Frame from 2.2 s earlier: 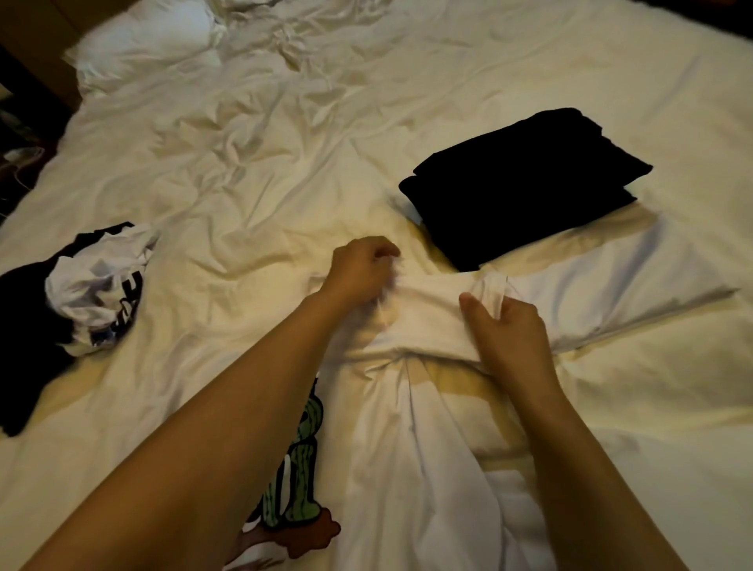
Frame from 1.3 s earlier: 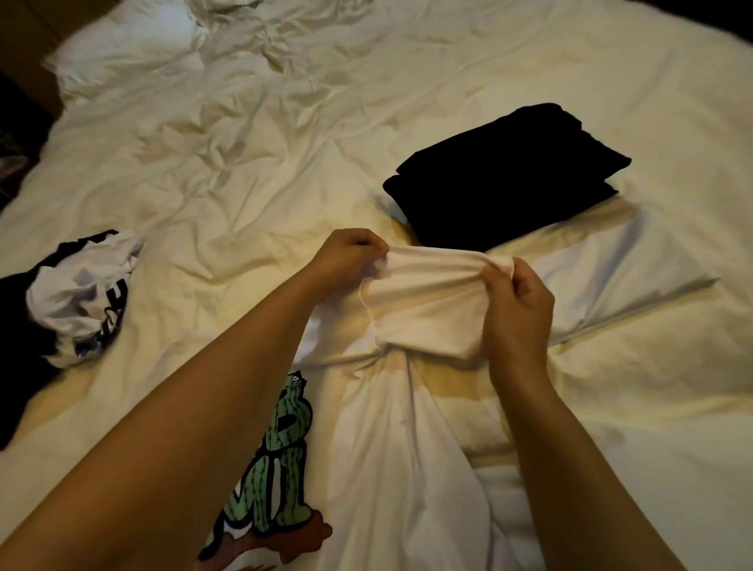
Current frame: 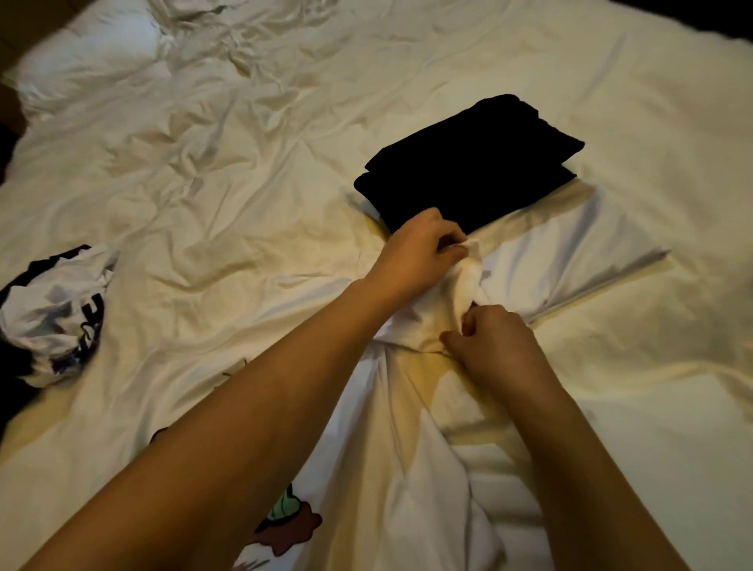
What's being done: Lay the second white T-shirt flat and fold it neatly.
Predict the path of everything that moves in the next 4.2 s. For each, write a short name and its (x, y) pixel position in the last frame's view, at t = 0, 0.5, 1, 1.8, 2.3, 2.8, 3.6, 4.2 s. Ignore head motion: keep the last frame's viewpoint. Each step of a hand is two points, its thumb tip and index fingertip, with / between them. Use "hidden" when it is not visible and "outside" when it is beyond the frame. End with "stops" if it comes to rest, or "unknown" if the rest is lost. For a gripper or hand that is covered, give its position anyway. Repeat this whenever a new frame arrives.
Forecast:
white T-shirt with green cactus lettering: (349, 447) (333, 452) (279, 484) (281, 467) (300, 476) (306, 481) (272, 488) (233, 517)
left hand: (464, 246)/(460, 242) (427, 215)/(427, 223) (281, 249)/(299, 249) (266, 318)/(267, 330) (302, 321)/(299, 298) (311, 358)/(287, 329) (96, 504)/(111, 500) outside/(6, 541)
right hand: (446, 331)/(471, 347) (447, 303)/(460, 307) (308, 311)/(322, 310) (326, 344)/(339, 298) (309, 334)/(313, 291) (315, 343)/(329, 285) (95, 541)/(118, 470) (129, 517)/(142, 513)

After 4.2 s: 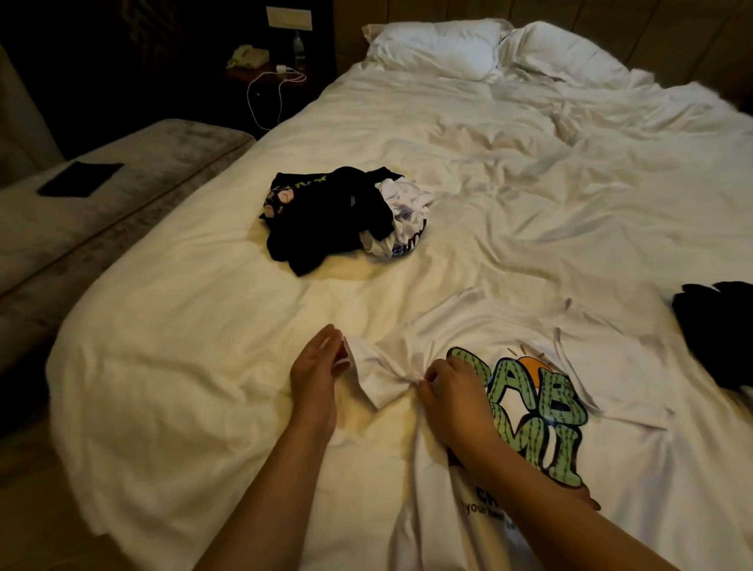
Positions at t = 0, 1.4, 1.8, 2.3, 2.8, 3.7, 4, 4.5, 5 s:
white T-shirt with green cactus lettering: (535, 447) (492, 443) (504, 480) (511, 494) (504, 456) (517, 445) (516, 446) (513, 441) (506, 444)
left hand: (340, 338)/(337, 333) (363, 359)/(369, 342) (356, 359)/(347, 371) (327, 350)/(338, 360) (339, 326)/(342, 330) (412, 328)/(399, 327) (404, 310)/(399, 316) (390, 291)/(387, 299) (384, 296)/(378, 304)
right hand: (422, 384)/(430, 388) (428, 315)/(433, 302) (432, 364)/(433, 360) (414, 363)/(429, 370) (425, 319)/(431, 329) (483, 277)/(482, 301) (478, 285)/(478, 308) (486, 274)/(487, 285) (480, 276)/(484, 273)

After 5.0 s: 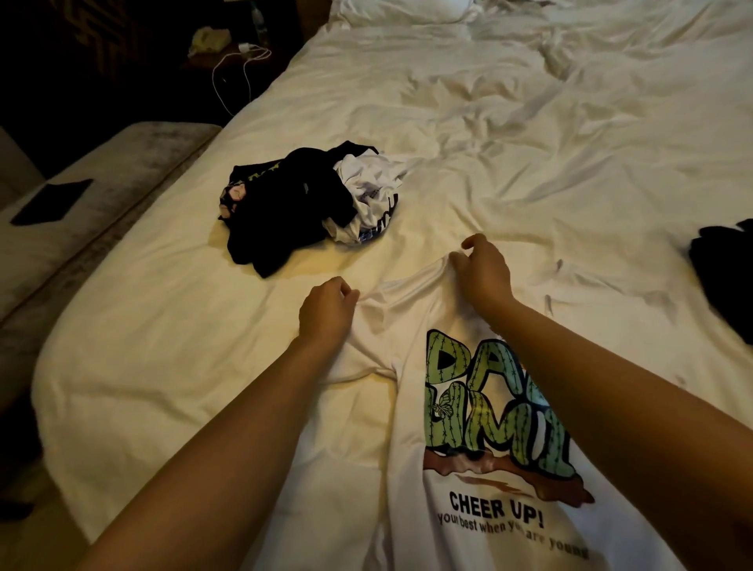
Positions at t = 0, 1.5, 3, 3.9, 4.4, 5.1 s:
white T-shirt with green cactus lettering: (500, 436) (511, 438) (511, 438) (505, 438) (525, 443) (539, 441)
left hand: (353, 289)/(348, 299) (343, 279)/(326, 265) (423, 290)/(419, 296) (485, 353)/(472, 318) (485, 306)/(480, 317) (525, 398)/(497, 347)
right hand: (457, 252)/(463, 248) (343, 339)/(356, 344) (479, 298)/(473, 283) (470, 288)/(475, 274) (565, 362)/(574, 362) (555, 393)/(565, 351)

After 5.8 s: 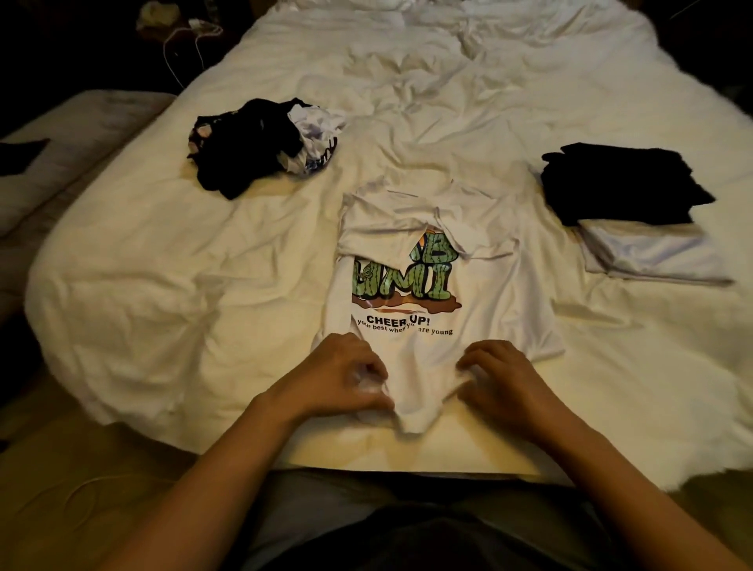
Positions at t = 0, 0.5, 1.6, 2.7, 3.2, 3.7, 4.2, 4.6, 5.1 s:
white T-shirt with green cactus lettering: (426, 297) (434, 273) (433, 263) (436, 273) (438, 278) (435, 278) (438, 270) (440, 256) (431, 243)
left hand: (394, 402)/(386, 377) (352, 305)/(346, 312) (387, 306)/(385, 307) (368, 301)/(373, 301) (393, 324)/(378, 303) (377, 292)/(363, 302) (383, 298)/(365, 288) (368, 225)/(367, 226) (372, 185)/(373, 191)
right hand: (461, 395)/(458, 371) (495, 309)/(487, 317) (519, 287)/(513, 304) (506, 335)/(504, 329) (527, 310)/(545, 323) (484, 314)/(493, 301) (521, 273)/(516, 272) (524, 223)/(521, 226) (505, 206)/(501, 199)

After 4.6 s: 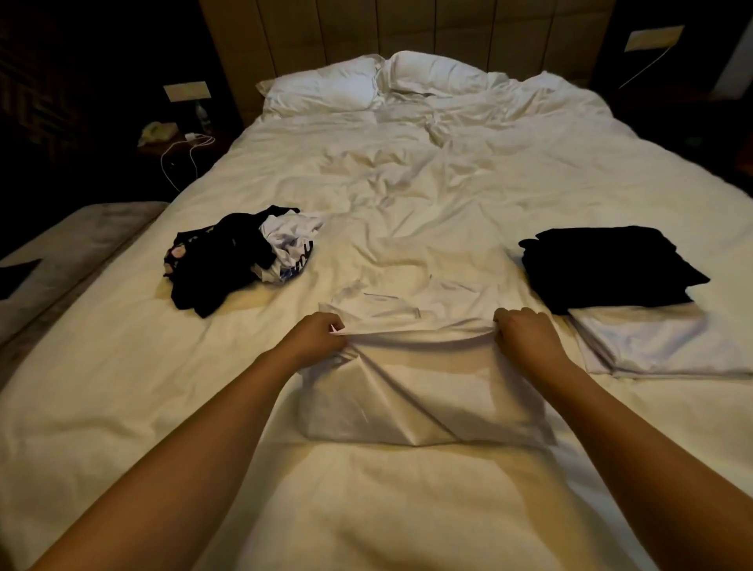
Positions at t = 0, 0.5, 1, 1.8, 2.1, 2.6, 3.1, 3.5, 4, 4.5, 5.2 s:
white T-shirt with green cactus lettering: (421, 371) (414, 347) (422, 345) (456, 340) (454, 343) (458, 349) (451, 349) (426, 336) (405, 366) (378, 345) (381, 347)
left hand: (340, 344)/(340, 346) (347, 292)/(349, 297) (377, 304)/(387, 286) (500, 294)/(482, 292) (491, 283)/(481, 286) (502, 275)/(491, 288) (463, 319)/(456, 314) (386, 368)/(385, 368) (322, 378)/(304, 367) (307, 382)/(300, 386) (319, 386)/(300, 409)
right hand: (508, 327)/(505, 328) (487, 300)/(481, 293) (476, 304)/(495, 282) (502, 382)/(509, 375) (533, 375)/(545, 407) (538, 375)/(541, 397) (503, 369)/(506, 368) (433, 369)/(438, 362) (348, 312)/(349, 295) (329, 272)/(346, 284) (328, 266)/(339, 280)

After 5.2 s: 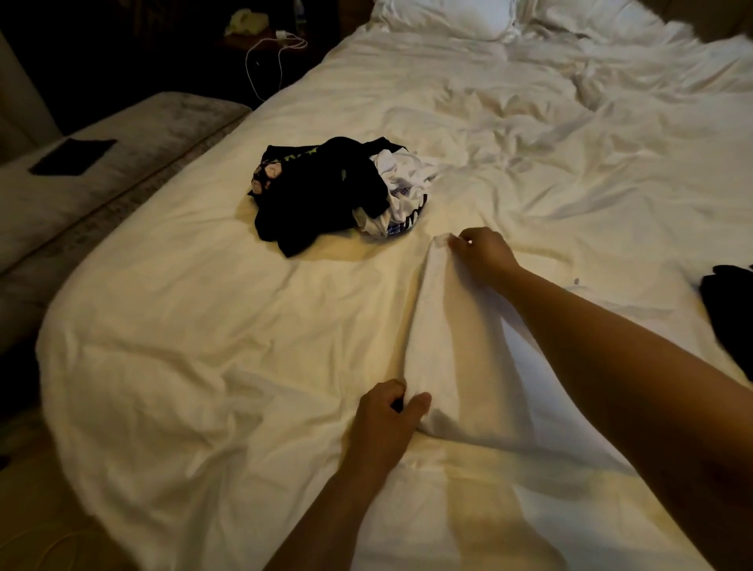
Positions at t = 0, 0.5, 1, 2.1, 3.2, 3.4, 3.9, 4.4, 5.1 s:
white T-shirt with green cactus lettering: (518, 365) (513, 365) (539, 382) (555, 371) (563, 372) (569, 369) (565, 370) (587, 427) (563, 387)
left hand: (428, 391)/(402, 415) (397, 364)/(394, 397) (426, 397)/(393, 349) (499, 249)/(495, 264) (472, 344)/(440, 309) (510, 409)/(489, 376) (427, 429)/(453, 409) (414, 424)/(439, 429) (480, 296)/(452, 307)
right hand: (455, 236)/(461, 256) (443, 234)/(453, 256) (516, 288)/(514, 291) (646, 280)/(654, 298) (663, 379)/(685, 358) (613, 427)/(613, 391) (665, 483)/(668, 459) (692, 519)/(716, 535) (695, 386)/(709, 407)

